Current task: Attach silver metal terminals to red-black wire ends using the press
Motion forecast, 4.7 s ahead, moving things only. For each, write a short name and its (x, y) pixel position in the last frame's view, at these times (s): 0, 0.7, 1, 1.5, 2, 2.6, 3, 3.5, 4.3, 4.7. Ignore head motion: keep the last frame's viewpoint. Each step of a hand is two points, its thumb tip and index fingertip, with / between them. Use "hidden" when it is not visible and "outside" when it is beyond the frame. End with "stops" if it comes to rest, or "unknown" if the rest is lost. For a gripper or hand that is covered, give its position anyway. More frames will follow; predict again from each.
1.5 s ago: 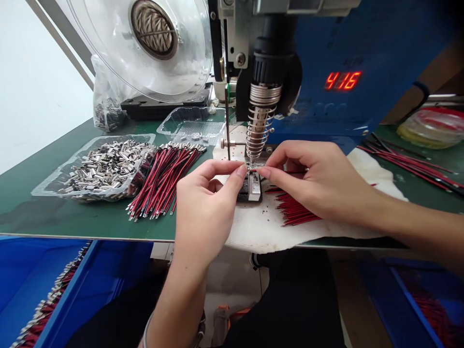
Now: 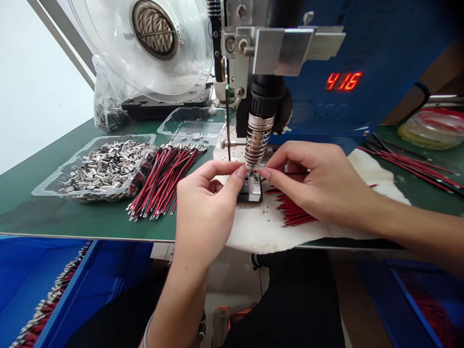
left hand: (253, 168)/(243, 172) (251, 168)/(245, 172) (249, 169)/(244, 169) (251, 169)/(244, 171) (252, 169)/(246, 176) (248, 171)/(247, 176) (247, 172)/(246, 176) (229, 155)/(235, 183) (230, 156)/(236, 186) (230, 156)/(236, 188)
right hand: (258, 171)/(268, 181) (258, 170)/(269, 180) (262, 170)/(266, 177) (263, 171)/(265, 181) (268, 169)/(259, 179) stops

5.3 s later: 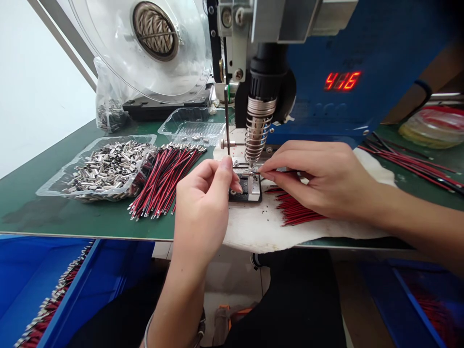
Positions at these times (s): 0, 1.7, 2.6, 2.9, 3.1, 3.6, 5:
red-black wire: (287, 172) (157, 148) hidden hidden hidden hidden hidden
silver metal terminal: (246, 171) (163, 121) hidden hidden hidden hidden hidden
red-black wire: hidden (287, 186) (282, 189) (279, 189) (277, 189) (288, 185) (283, 172)
silver metal terminal: hidden hidden hidden hidden hidden (171, 146) (246, 167)
left hand: (230, 156)/(236, 187) (150, 162)/(146, 162) unknown
right hand: (268, 171)/(259, 182) (282, 186)/(288, 196) (280, 191)/(278, 190) (281, 190)/(278, 191) (280, 188)/(276, 191) (278, 185)/(279, 192) (273, 172)/(273, 178)

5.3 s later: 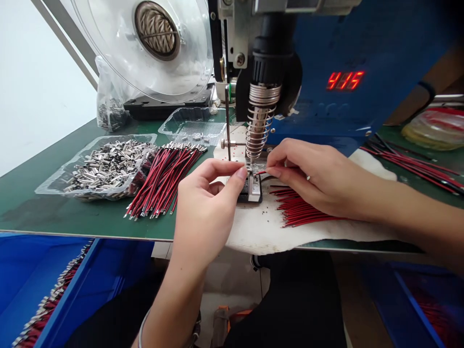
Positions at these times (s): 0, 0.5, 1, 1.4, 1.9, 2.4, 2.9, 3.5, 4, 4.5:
red-black wire: (283, 170) (285, 170) (285, 166) (279, 166) (261, 174) (264, 171) (262, 172) stops
right hand: (271, 168)/(270, 175) (262, 171)/(262, 175) (261, 172)/(268, 178) (257, 173)/(268, 178) (263, 174)/(269, 183) (268, 166)/(272, 175) (266, 170)/(267, 177) stops

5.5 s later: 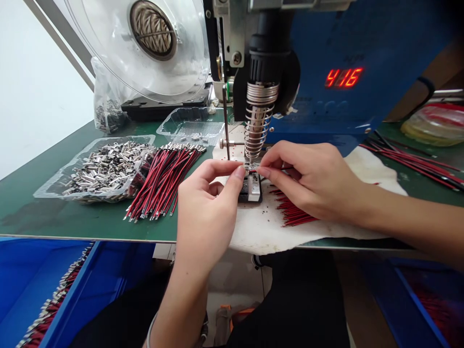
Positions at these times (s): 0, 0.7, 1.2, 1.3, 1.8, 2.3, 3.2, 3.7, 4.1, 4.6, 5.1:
left hand: (244, 169)/(243, 173) (243, 169)/(242, 175) (245, 167)/(242, 175) (245, 169)/(242, 176) (245, 169)/(243, 176) (243, 168)/(243, 176) (245, 167)/(242, 176) (246, 166)/(242, 178) (245, 162)/(241, 172) (232, 154)/(234, 179) (232, 155)/(236, 181)

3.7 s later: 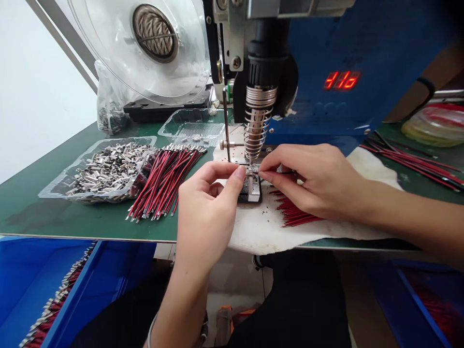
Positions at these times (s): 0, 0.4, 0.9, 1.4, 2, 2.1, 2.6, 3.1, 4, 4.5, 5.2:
red-black wire: (284, 173) (283, 173) (282, 173) (281, 174) (285, 174) (285, 174) (285, 174) (292, 172) (270, 245) hidden hidden
silver metal terminal: (248, 170) (246, 169) (245, 172) (246, 172) (246, 172) (247, 173) (246, 172) (254, 169) (231, 148) hidden hidden
left hand: (246, 167)/(243, 178) (245, 163)/(241, 173) (232, 155)/(235, 179) (232, 156)/(237, 181) (235, 156)/(235, 188) (232, 157)/(234, 189) (235, 156)/(235, 188) (225, 168)/(241, 200) (253, 199)/(271, 232) (170, 165)/(161, 185) (172, 163)/(163, 180)
right hand: (266, 171)/(261, 176) (268, 171)/(262, 180) (267, 173)/(263, 180) (267, 173)/(260, 180) (266, 173)/(263, 177) (267, 173)/(264, 178) (267, 173)/(264, 179) (274, 166)/(277, 175) (295, 176)/(295, 196) (278, 184)/(283, 189) (278, 180)/(281, 184)

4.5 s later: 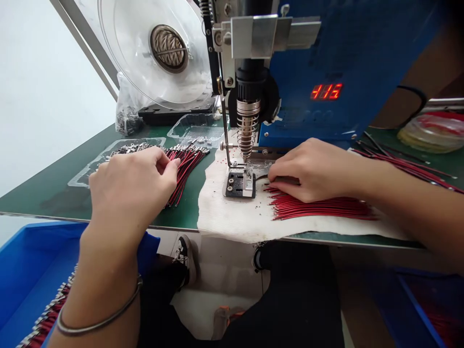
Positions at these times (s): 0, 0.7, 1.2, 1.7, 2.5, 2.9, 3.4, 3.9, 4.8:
red-black wire: (279, 181) (283, 177) (276, 179) (281, 179) (272, 170) (275, 174) (272, 172) stops
silver metal terminal: hidden hidden hidden hidden (133, 137) (233, 144) (216, 153) (221, 157) (239, 164)
left hand: (176, 162)/(168, 179) (178, 161)/(170, 175) (180, 162)/(171, 175) (124, 151)/(122, 154) (135, 148)/(135, 140) (242, 141)/(230, 156) (221, 142)/(223, 161) (222, 157)/(230, 154) (246, 159)/(240, 166)
right hand: (272, 182)/(277, 188) (271, 178)/(275, 183) (265, 180)/(264, 185) (270, 181)/(269, 189) (260, 170)/(254, 175) (259, 175)/(254, 177) (261, 170)/(253, 174) (258, 172)/(254, 178) (261, 167)/(263, 175)

